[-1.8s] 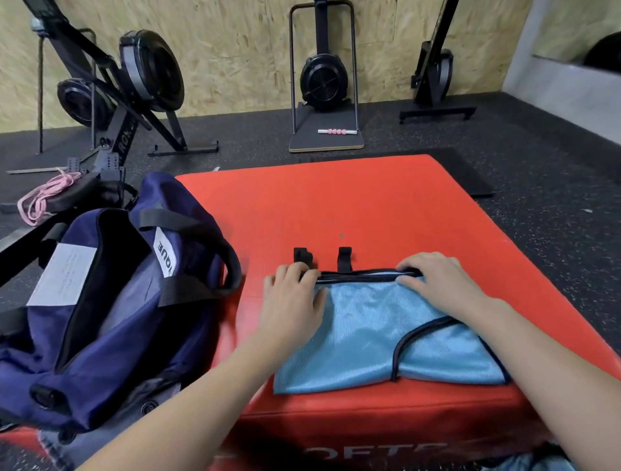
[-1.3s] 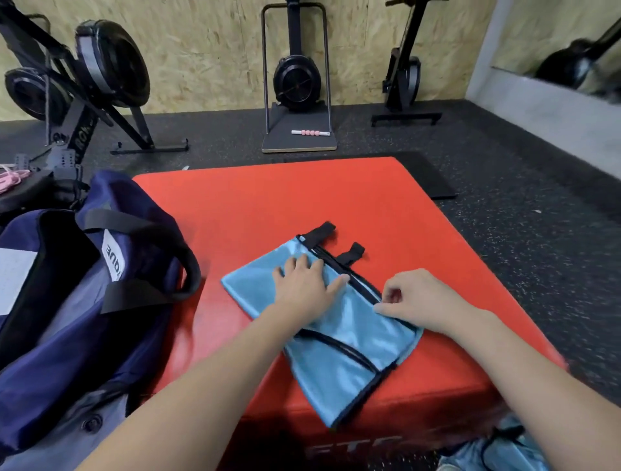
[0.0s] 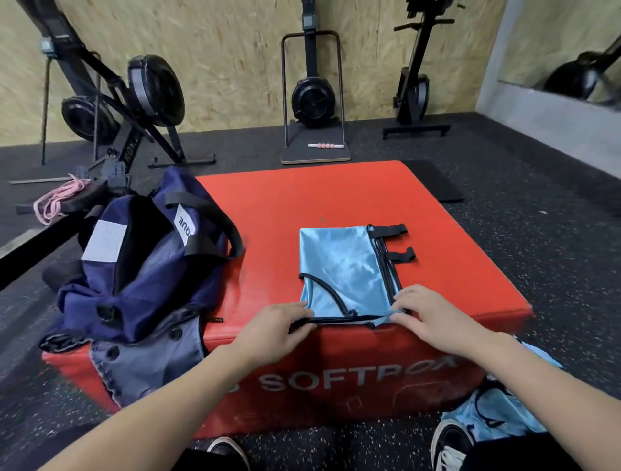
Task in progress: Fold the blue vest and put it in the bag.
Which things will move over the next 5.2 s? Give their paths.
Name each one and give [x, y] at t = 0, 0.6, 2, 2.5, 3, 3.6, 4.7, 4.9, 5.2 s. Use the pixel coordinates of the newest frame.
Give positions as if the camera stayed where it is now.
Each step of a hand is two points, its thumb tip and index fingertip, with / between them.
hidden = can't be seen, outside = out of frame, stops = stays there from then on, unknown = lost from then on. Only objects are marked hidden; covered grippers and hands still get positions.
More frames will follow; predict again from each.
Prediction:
light blue vest with black trim: [344, 274] [354, 264] [341, 252] [341, 251] [341, 251] [340, 244] [346, 273] stops
left hand: [314, 323]/[313, 323] [310, 247]/[310, 252] [326, 277]/[325, 279] [329, 285]/[326, 281] [323, 282]/[325, 282] [325, 269]/[321, 272] [335, 260]/[340, 263] [332, 256]/[319, 267] [337, 270]/[331, 269]
right hand: [389, 315]/[395, 322] [383, 236]/[387, 246] [366, 261]/[366, 258] [354, 278]/[357, 281] [352, 289]/[352, 285] [348, 284]/[349, 265] [356, 250]/[364, 256] [362, 247]/[374, 256] [351, 274]/[359, 267]

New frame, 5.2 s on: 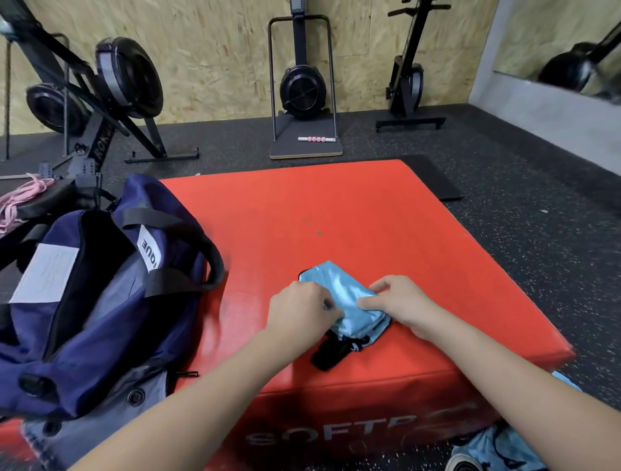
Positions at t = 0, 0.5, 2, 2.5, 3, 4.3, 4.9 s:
light blue vest with black trim: [346, 303] [335, 302] [105, 257] [144, 235] [133, 242] [133, 242] hidden
navy duffel bag: [97, 296] [97, 296] [97, 296] [97, 296] [133, 296] [158, 288] [149, 256]
left hand: [340, 306]/[332, 303] [313, 295]/[321, 290] [63, 267]/[63, 247] [117, 254]/[123, 234] [94, 248]/[87, 232] [69, 238]/[65, 223] [474, 364]/[447, 314]
right hand: [356, 308]/[365, 297] [353, 301]/[349, 290] [128, 260]/[111, 257] [140, 236]/[147, 201] [146, 237]/[154, 231] [146, 239]/[170, 232] [491, 352]/[490, 334]

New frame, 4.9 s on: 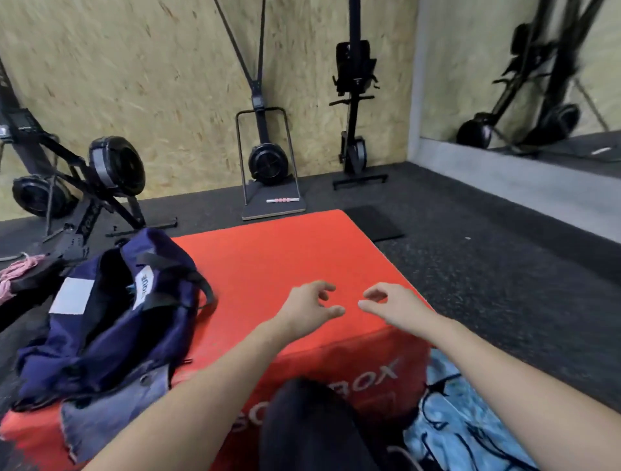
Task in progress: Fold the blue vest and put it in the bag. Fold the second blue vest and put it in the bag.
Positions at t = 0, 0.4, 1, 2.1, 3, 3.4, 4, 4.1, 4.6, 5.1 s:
light blue vest with black trim: hidden [472, 399] [459, 383] [532, 293] [490, 206] [435, 181] [440, 167] [429, 164] [419, 175] [346, 187]
left hand: [343, 309]/[334, 289] [458, 385]/[443, 365] [450, 381]/[439, 366] [515, 179]/[484, 172] [473, 23]/[462, 66] [328, 107]/[317, 174] [375, 73]/[366, 92] [407, 26]/[394, 62] [365, 112]/[367, 145] [191, 96]/[197, 106]
right hand: [355, 304]/[360, 298] [476, 386]/[479, 391] [454, 380]/[450, 367] [533, 153]/[539, 133] outside outside outside outside outside outside

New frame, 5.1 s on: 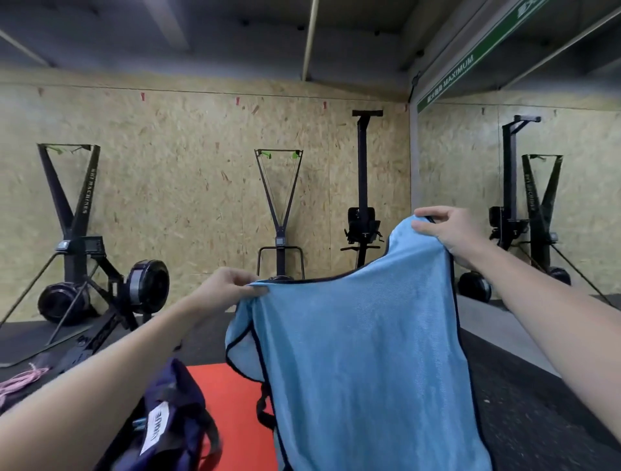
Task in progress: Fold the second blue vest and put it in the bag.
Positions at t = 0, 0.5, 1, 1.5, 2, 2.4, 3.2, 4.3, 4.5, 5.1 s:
light blue vest with black trim: [364, 364] [312, 362] [314, 399] [302, 419] [293, 434] [292, 446] [294, 448] [297, 453] [295, 454] [300, 427]
left hand: [268, 287]/[269, 293] [254, 272]/[253, 285] [256, 339]/[258, 336] [261, 346]/[254, 349] [274, 386]/[273, 372] outside [263, 454]/[269, 445] outside outside [227, 462]/[234, 458]
right hand: [409, 225]/[412, 213] [381, 246]/[385, 238] [358, 298]/[359, 292] [346, 337]/[347, 338] [310, 381]/[311, 367] outside [306, 444]/[306, 441] outside outside [385, 470]/[375, 460]

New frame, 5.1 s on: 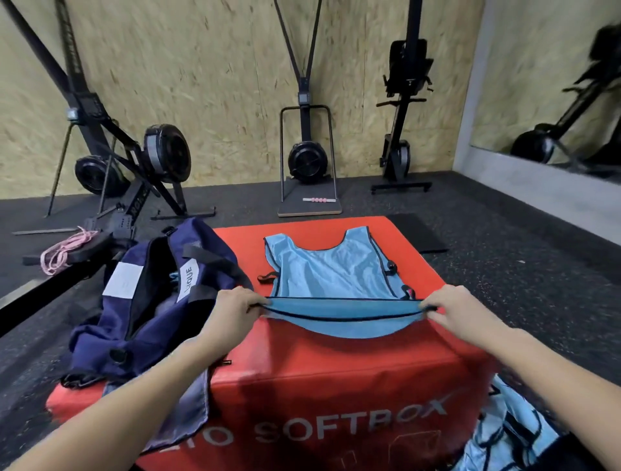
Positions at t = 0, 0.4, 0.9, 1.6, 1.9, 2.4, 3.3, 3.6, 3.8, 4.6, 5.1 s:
light blue vest with black trim: [338, 284] [347, 208] [352, 197] [327, 285] [331, 302] [330, 247] [326, 282] [337, 316] [338, 303] [339, 300] [334, 293]
left hand: [261, 312]/[269, 309] [230, 92]/[217, 111] outside [232, 199]/[243, 189] [255, 240]/[259, 246] [250, 165]/[258, 163] [233, 305]/[234, 299] [240, 278]/[250, 270] [249, 258]/[259, 248] [269, 255]/[272, 253] [309, 277]/[303, 264]
right hand: [432, 324]/[423, 316] [479, 101]/[481, 95] outside [425, 201]/[412, 193] [397, 236]/[399, 239] [394, 159]/[396, 162] [424, 304]/[425, 295] [425, 279]/[418, 273] [415, 260]/[408, 255] [389, 250]/[391, 248] [348, 280]/[355, 271]

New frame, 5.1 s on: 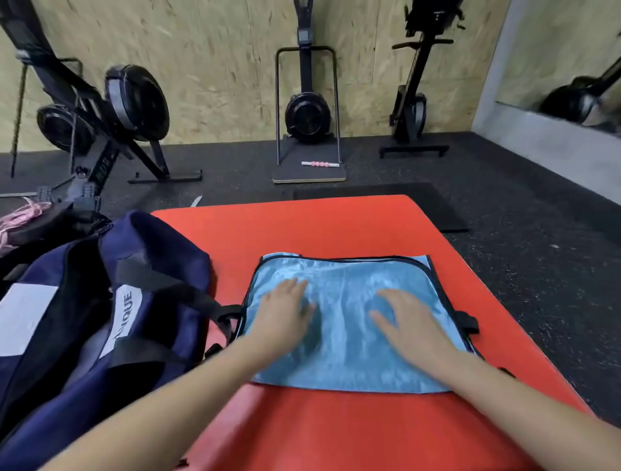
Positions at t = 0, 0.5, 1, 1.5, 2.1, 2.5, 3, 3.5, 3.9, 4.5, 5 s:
light blue vest with black trim: [347, 325] [347, 325] [350, 333] [366, 309] [331, 339] [318, 350] [332, 372] [355, 446] [343, 409] [330, 407] [325, 402]
left hand: [312, 302]/[303, 278] [290, 335]/[268, 307] [275, 379]/[254, 364] [297, 312]/[278, 290] [265, 359]/[257, 339] [253, 450]/[252, 438] outside [259, 438]/[256, 446] [255, 365]/[253, 362] [253, 348]/[247, 344] [254, 342]/[254, 321]
right hand: [371, 311]/[378, 292] [401, 340]/[416, 308] [478, 402]/[457, 381] [446, 392]/[453, 396] [260, 416]/[265, 426] [378, 422]/[392, 420] outside [444, 423]/[444, 427] [396, 336]/[393, 339] [313, 363]/[313, 351] [301, 350]/[302, 324]

